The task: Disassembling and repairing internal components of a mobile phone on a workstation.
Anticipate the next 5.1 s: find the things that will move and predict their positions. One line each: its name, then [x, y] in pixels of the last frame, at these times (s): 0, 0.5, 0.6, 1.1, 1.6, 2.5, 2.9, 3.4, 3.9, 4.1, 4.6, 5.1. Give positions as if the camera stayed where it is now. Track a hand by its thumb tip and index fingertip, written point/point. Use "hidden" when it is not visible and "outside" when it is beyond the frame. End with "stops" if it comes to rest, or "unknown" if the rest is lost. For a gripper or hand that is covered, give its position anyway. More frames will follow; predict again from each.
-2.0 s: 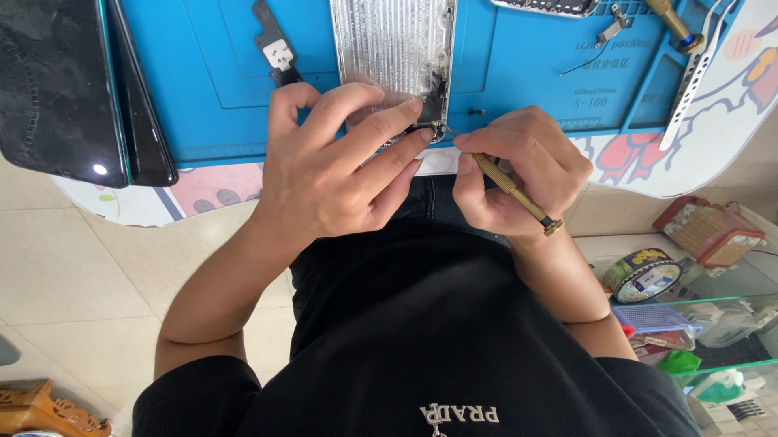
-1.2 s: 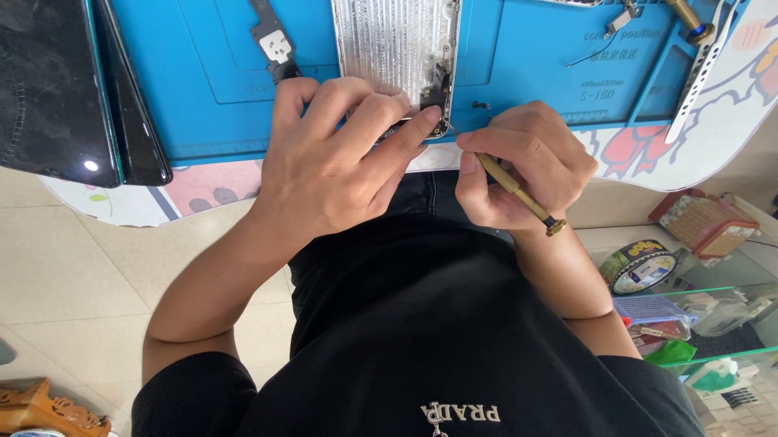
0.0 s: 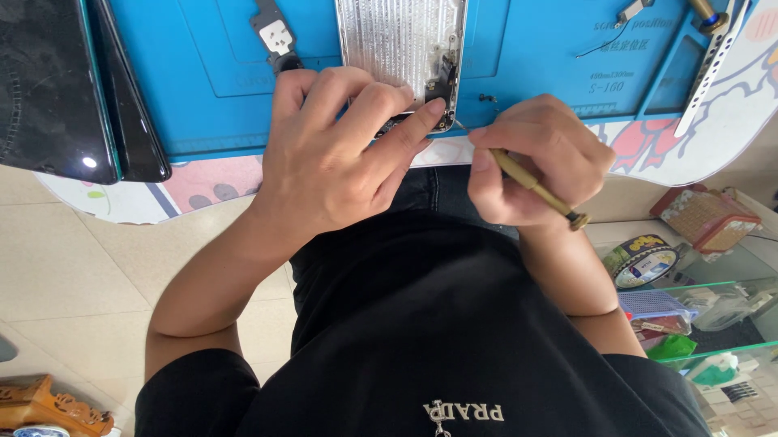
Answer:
gold precision screwdriver with black neck: [528, 180] [561, 127] [546, 126] [525, 123] [518, 127] [506, 128] [493, 139] [504, 176] [488, 153] [486, 151] [486, 158] [493, 160]
left hand: [415, 138]/[441, 104] [415, 138]/[442, 104] [414, 139]/[438, 104] [406, 136]/[434, 103] [407, 136]/[432, 103] [410, 136]/[436, 106] [406, 132]/[429, 107] [409, 137]/[426, 115] stops
right hand: [476, 134]/[488, 131] [488, 105]/[500, 107] [474, 102]/[491, 104] [464, 94]/[476, 101] [459, 92]/[473, 99] [453, 115]/[520, 67] [447, 126]/[514, 116] [460, 167]/[478, 144] [460, 161]/[518, 155] [465, 163]/[527, 158] [468, 150]/[495, 136] [459, 147]/[530, 173]

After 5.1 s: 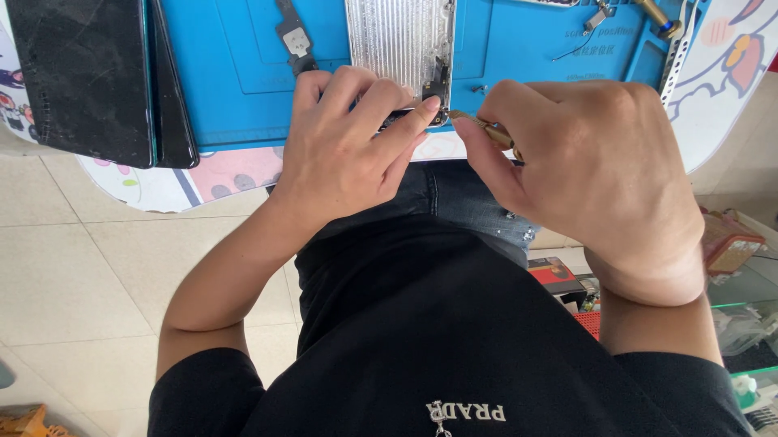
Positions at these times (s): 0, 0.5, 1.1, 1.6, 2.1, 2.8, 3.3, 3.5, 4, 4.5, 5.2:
gold precision screwdriver with black neck: [489, 131] [510, 128] [606, 140] [607, 146] [566, 127] stops
left hand: [410, 129]/[429, 107] [413, 131]/[433, 108] [428, 120]/[456, 91] [493, 132]/[507, 98] [502, 137]/[492, 110] [500, 138]/[492, 117] [501, 139]/[488, 121] [503, 140]/[486, 121] [503, 138]/[488, 122] [503, 136]/[491, 121] [506, 146]/[494, 108]
right hand: [460, 123]/[520, 140] [490, 122]/[511, 127] [589, 132]/[598, 125] [602, 148]/[604, 133] [561, 131]/[557, 113] stops

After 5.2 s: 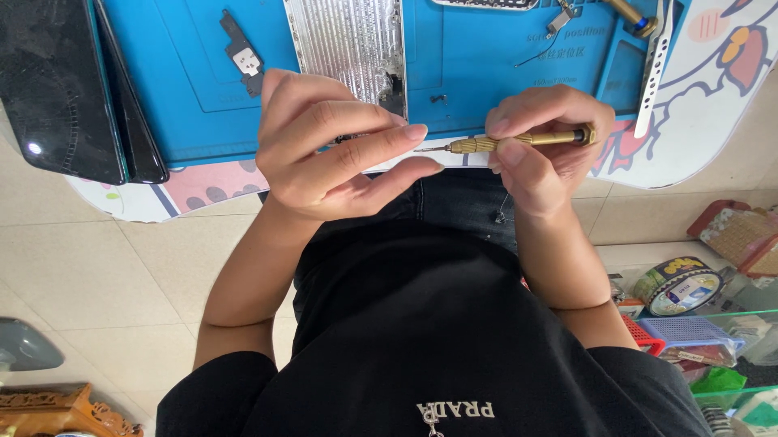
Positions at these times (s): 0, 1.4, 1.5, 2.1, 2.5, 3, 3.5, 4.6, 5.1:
gold precision screwdriver with black neck: [518, 140] [488, 155] [486, 156] [478, 162] [472, 166] [443, 184] [437, 168] [445, 179] [424, 166]
left hand: [445, 164]/[420, 131] [364, 147]/[395, 131] [364, 148]/[395, 130] [364, 148]/[395, 133] [364, 148]/[393, 133] [364, 150]/[386, 141] [365, 148]/[386, 142] [365, 151]/[384, 149] [366, 152]/[383, 152]
right hand: [510, 143]/[511, 129] [458, 151]/[467, 135] [452, 151]/[464, 136] [441, 157]/[457, 138] [428, 154]/[449, 141] [396, 176]/[411, 150] [404, 178]/[440, 143] [393, 188]/[405, 147] [417, 180]/[473, 192]

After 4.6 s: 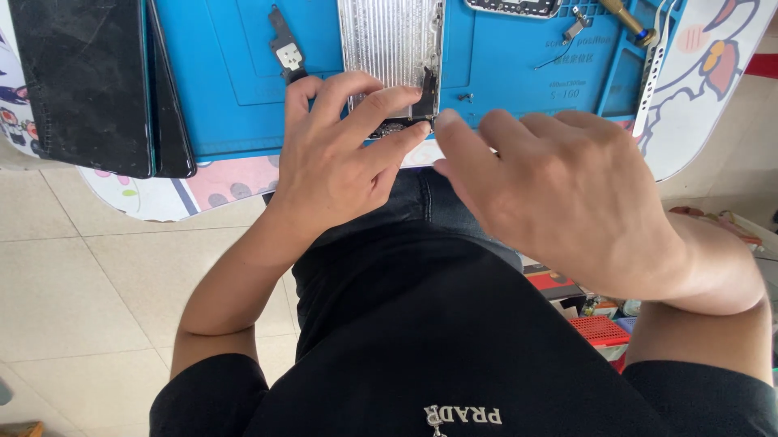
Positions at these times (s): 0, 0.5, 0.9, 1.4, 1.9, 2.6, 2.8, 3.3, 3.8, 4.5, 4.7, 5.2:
gold precision screwdriver with black neck: [496, 153] [469, 146] [465, 148] [538, 139] [597, 132] [563, 136] [563, 132] [573, 125] [584, 109] [554, 92] [451, 27] outside
left hand: [400, 139]/[421, 135] [401, 140]/[420, 138] [401, 141]/[422, 137] [399, 138]/[418, 139] [484, 284]/[494, 258] outside [506, 397]/[529, 393] [375, 159]/[370, 146] [385, 161]/[378, 154] [357, 133]/[353, 122] [333, 106]/[328, 96] [327, 112]/[320, 99]
right hand: [443, 165]/[460, 123] [462, 159]/[518, 168] [445, 155]/[501, 169] [456, 146]/[514, 157] [597, 125]/[598, 128] [558, 127]/[565, 124] [564, 126]/[571, 123] [563, 127]/[584, 114] [576, 111]/[590, 105] [558, 87]/[566, 87] [446, 27]/[445, 3] outside

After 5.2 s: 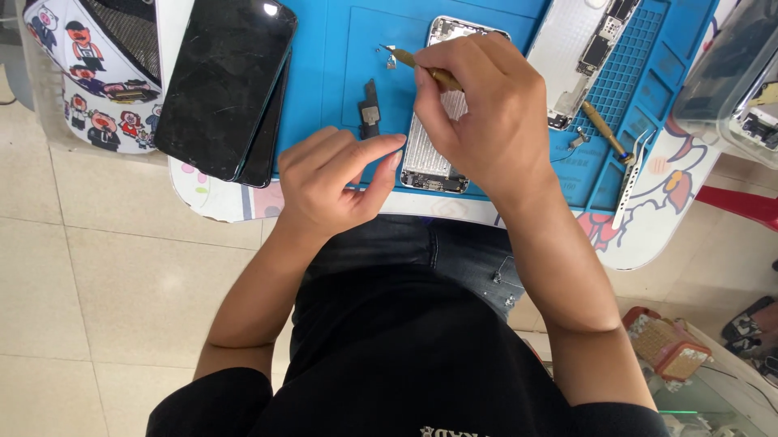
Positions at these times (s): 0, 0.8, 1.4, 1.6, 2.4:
gold precision screwdriver with black neck: [435, 73] [458, 93] [462, 140] [452, 162] [423, 189]
left hand: [393, 151]/[395, 141] [377, 102]/[355, 83] [384, 151]/[365, 148] [382, 175]/[365, 161] [363, 172]/[354, 162]
right hand: [429, 75]/[429, 70] [455, 87]/[458, 84] [460, 134]/[466, 128] [451, 161]/[457, 154] [418, 185]/[423, 179]

